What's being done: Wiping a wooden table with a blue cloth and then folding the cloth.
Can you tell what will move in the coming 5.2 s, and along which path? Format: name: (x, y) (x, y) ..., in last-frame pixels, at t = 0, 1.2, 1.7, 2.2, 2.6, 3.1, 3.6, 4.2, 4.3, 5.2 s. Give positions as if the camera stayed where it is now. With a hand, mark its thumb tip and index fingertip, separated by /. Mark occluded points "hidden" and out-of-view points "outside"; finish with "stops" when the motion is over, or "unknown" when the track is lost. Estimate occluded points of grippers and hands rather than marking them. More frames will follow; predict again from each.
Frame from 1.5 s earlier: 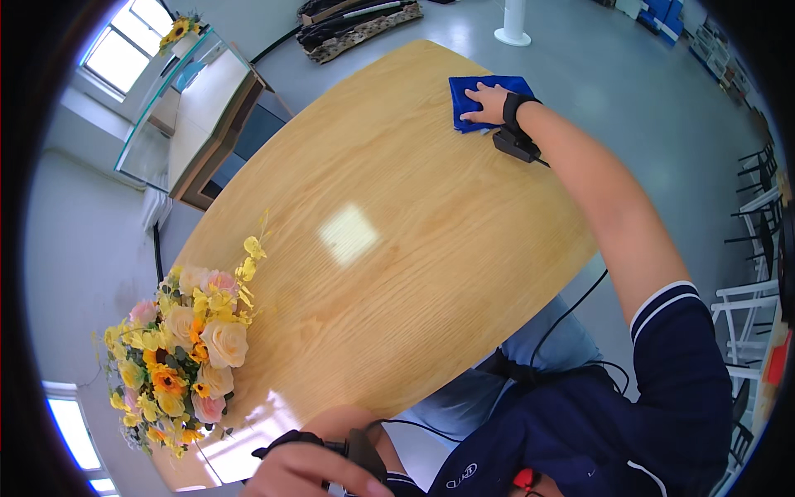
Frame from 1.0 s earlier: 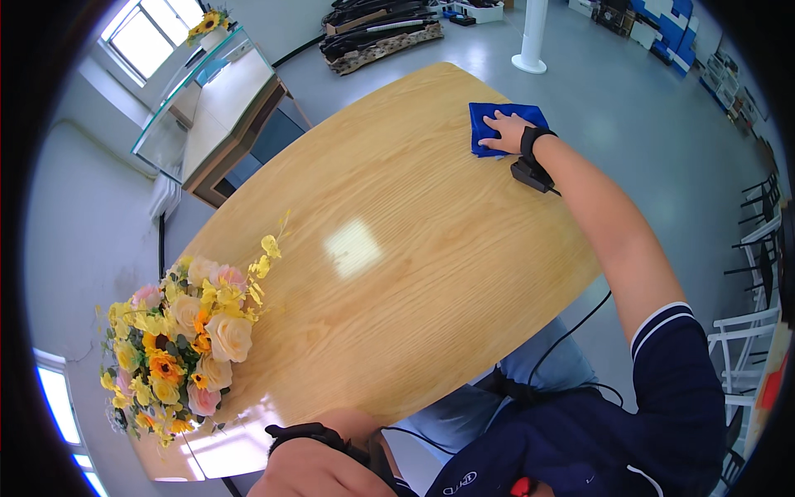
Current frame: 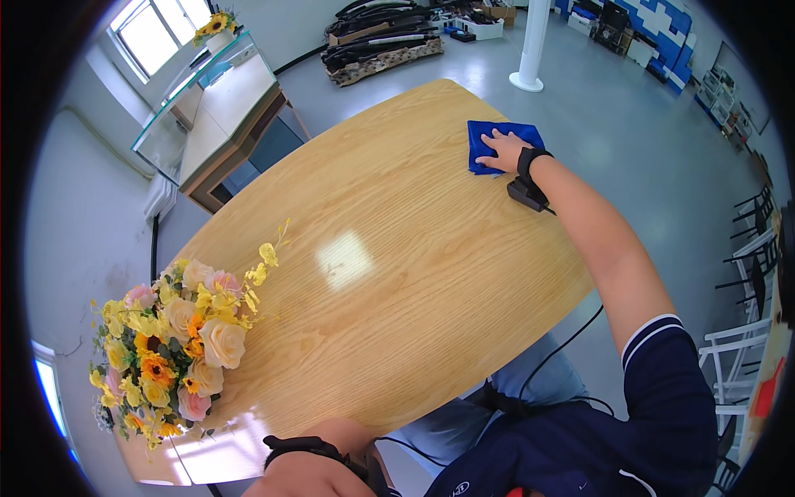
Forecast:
blue cloth: (503, 147) (503, 147) (502, 149) (495, 152) (489, 155) (346, 255) (422, 173) (515, 161) (517, 164) (379, 233)

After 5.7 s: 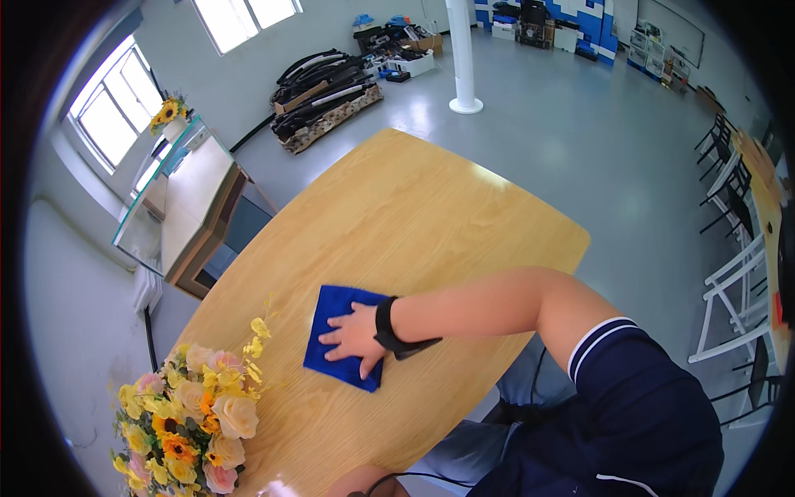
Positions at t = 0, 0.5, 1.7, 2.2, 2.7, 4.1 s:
blue cloth: (349, 337) (467, 209) (484, 214) (480, 219) (355, 353) (453, 293)
right hand: (366, 380)/(328, 358) (464, 239)/(451, 210) (478, 245)/(466, 216) (473, 256)/(458, 222) (377, 403)/(335, 381) (473, 337)/(429, 308)

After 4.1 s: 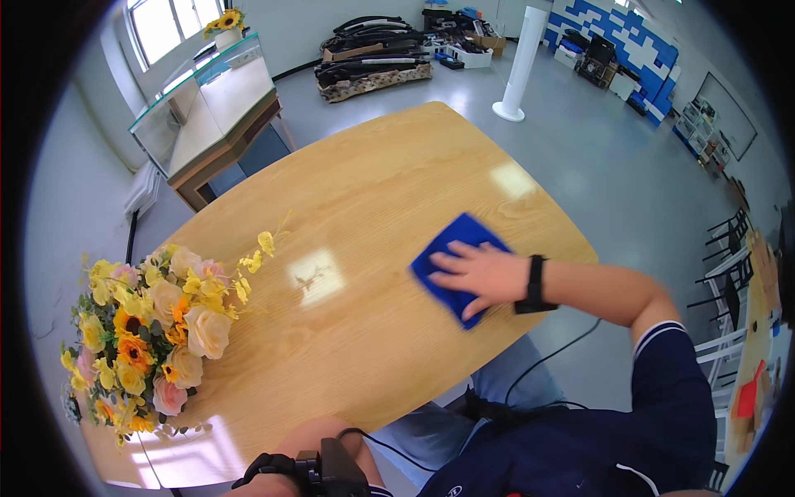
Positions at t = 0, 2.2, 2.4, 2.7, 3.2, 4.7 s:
blue cloth: (463, 270) (297, 268) (303, 252) (365, 188) (478, 164) (322, 348)
right hand: (470, 317)/(436, 277) (294, 320)/(269, 282) (298, 299)/(276, 262) (344, 220)/(342, 185) (453, 180)/(460, 152) (340, 403)/(295, 375)

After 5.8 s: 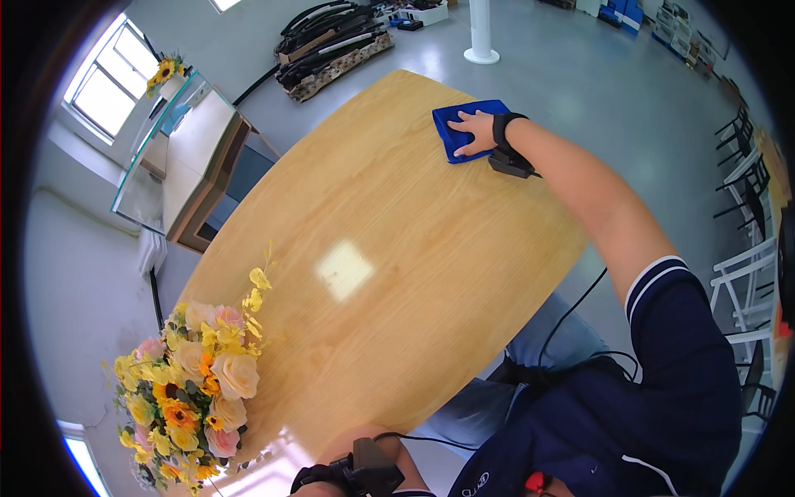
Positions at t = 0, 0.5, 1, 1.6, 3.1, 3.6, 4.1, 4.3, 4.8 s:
blue cloth: (472, 130) (502, 172) (434, 223) (351, 328) (350, 324) (328, 280) (293, 254) (289, 255) (309, 287)
right hand: (456, 159)/(447, 124) (509, 211)/(479, 170) (446, 270)/(408, 230) (367, 348)/(333, 323) (393, 239)/(389, 241) (397, 242)/(392, 245) stops

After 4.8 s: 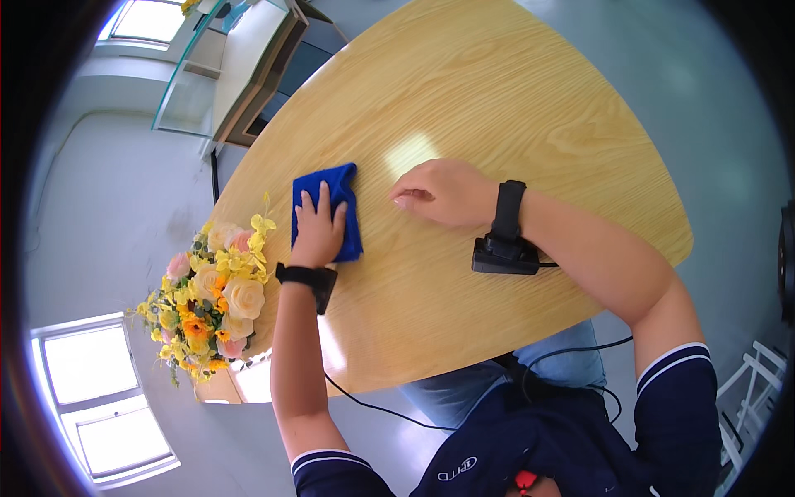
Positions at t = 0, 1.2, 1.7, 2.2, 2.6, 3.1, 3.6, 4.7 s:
blue cloth: (327, 212) (349, 332) (324, 310) (309, 291) (302, 281) (296, 271) (293, 267) (302, 266)
left hand: (344, 208)/(323, 181) (373, 345)/(350, 307) (344, 317)/(322, 280) (325, 290)/(301, 258) (316, 278)/(293, 250) (308, 267)/(285, 242) (304, 264)/(287, 236) (318, 269)/(303, 236)

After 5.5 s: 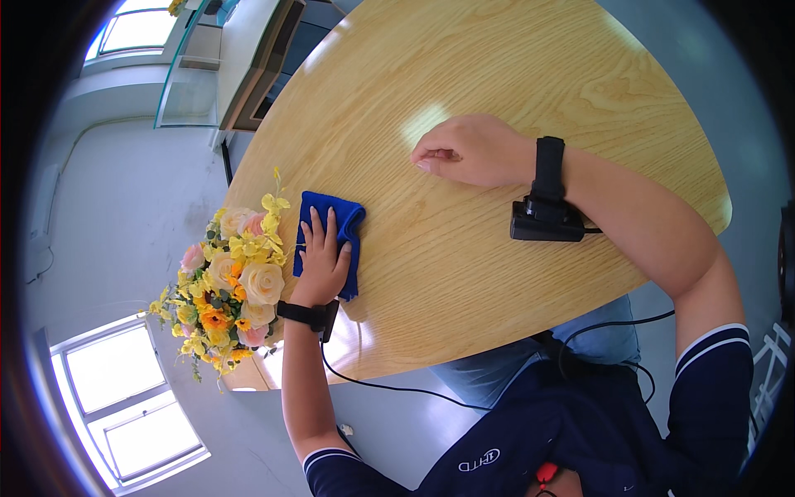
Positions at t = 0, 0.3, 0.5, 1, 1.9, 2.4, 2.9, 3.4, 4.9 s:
blue cloth: hidden hidden hidden hidden (334, 239) (335, 241) (337, 245) (354, 272) (389, 314)

